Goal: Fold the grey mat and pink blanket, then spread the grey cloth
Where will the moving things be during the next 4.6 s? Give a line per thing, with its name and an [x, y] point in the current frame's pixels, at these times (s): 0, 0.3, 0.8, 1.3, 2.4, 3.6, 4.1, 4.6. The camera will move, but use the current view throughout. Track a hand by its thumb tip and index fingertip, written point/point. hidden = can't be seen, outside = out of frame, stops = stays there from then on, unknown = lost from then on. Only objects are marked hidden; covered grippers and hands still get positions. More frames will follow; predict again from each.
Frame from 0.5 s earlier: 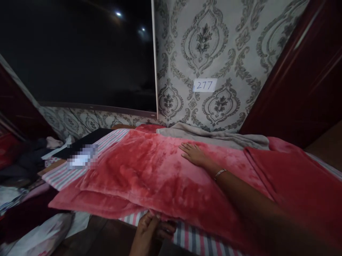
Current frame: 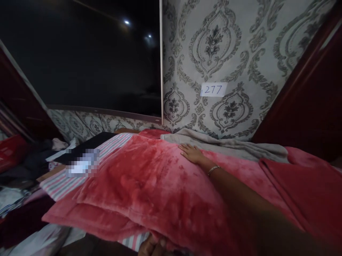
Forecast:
pink plush blanket: [195, 191] [208, 194] [214, 198] [210, 209] [200, 196] [182, 187] [184, 187] [176, 182]
right hand: [181, 153]/[178, 146] [188, 165]/[185, 156] [190, 179]/[184, 168] [184, 234]/[164, 217] [164, 238]/[156, 220] [78, 207]/[72, 206] [146, 163]/[142, 157] [145, 147]/[141, 146]

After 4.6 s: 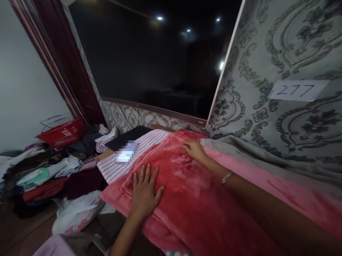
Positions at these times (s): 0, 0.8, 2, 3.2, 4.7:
pink plush blanket: [224, 199] [200, 184] [231, 211] [297, 238] [275, 227]
left hand: [161, 185]/[158, 169] [164, 191]/[159, 170] [159, 183]/[156, 167] [191, 183]/[184, 165] [251, 179]/[249, 167]
right hand: [184, 148]/[179, 145] [178, 135]/[178, 137] [221, 150]/[224, 157] [337, 252]/[319, 221] [340, 249]/[319, 222]

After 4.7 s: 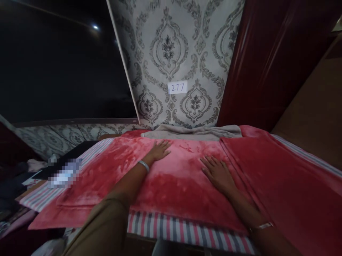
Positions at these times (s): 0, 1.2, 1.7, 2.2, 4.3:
pink plush blanket: [184, 174] [177, 174] [177, 175] [184, 178] [193, 177]
left hand: [171, 152]/[172, 145] [108, 159]/[104, 159] [98, 164]/[95, 167] [123, 143]/[124, 138] [201, 195]/[194, 190]
right hand: [203, 168]/[199, 160] [203, 171]/[200, 162] [203, 170]/[200, 162] [202, 168]/[199, 161] [201, 157]/[201, 161]

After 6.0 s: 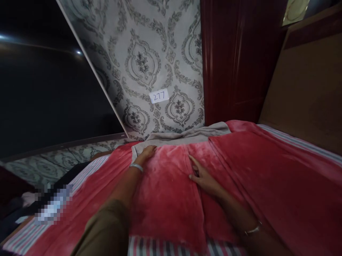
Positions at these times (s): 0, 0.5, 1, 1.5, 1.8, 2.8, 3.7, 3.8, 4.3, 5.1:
pink plush blanket: [182, 191] [183, 188] [189, 187] [189, 188] [190, 188] [196, 180] [195, 183] [188, 186] [189, 189] [181, 194]
left hand: [155, 149]/[158, 149] [161, 144]/[159, 149] [186, 145]/[182, 147] [187, 144]/[183, 145] [184, 140]/[181, 139] [196, 140]/[194, 138] [182, 143]/[180, 138] [170, 148]/[167, 143] [159, 173]/[156, 172] [150, 197]/[149, 186]
right hand: [188, 176]/[187, 155] [190, 175]/[190, 152] [190, 176]/[189, 150] [190, 176]/[189, 149] [189, 173]/[191, 150] [223, 201]/[213, 178] [229, 204]/[219, 184] [228, 204]/[219, 184] [227, 207]/[220, 183] [209, 172]/[202, 165]

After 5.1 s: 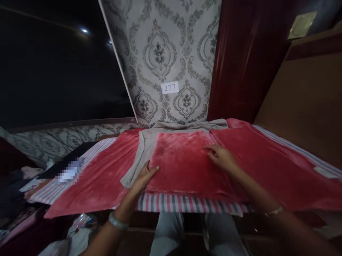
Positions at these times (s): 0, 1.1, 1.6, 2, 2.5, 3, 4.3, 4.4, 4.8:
pink plush blanket: [187, 164] [175, 165] [176, 168] [179, 167] [184, 165] [184, 165] [184, 165] [184, 165] [191, 162]
right hand: [208, 154]/[202, 149] [155, 136]/[156, 138] [160, 140]/[160, 135] [186, 140]/[189, 136] [184, 138]/[186, 134] [186, 139]/[188, 135] [185, 169]/[185, 156] [189, 168]/[187, 157] [238, 182]/[238, 165]

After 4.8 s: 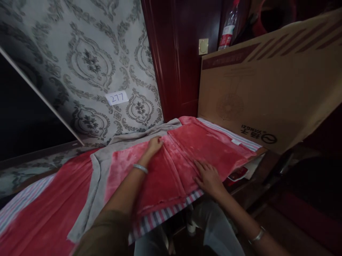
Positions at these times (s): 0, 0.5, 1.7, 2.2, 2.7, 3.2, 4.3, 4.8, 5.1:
pink plush blanket: [155, 174] [151, 174] [160, 177] [164, 173] [157, 174] [155, 171] [160, 168] [160, 169] [158, 172]
left hand: [161, 141]/[160, 137] [179, 140]/[177, 134] unknown
right hand: [196, 175]/[193, 160] [202, 174]/[192, 163] [193, 182]/[183, 168] [191, 167]/[188, 159] [189, 171]/[187, 159] [178, 175]/[176, 159] [177, 174]/[175, 158] [182, 188]/[176, 171] [202, 176]/[195, 164]

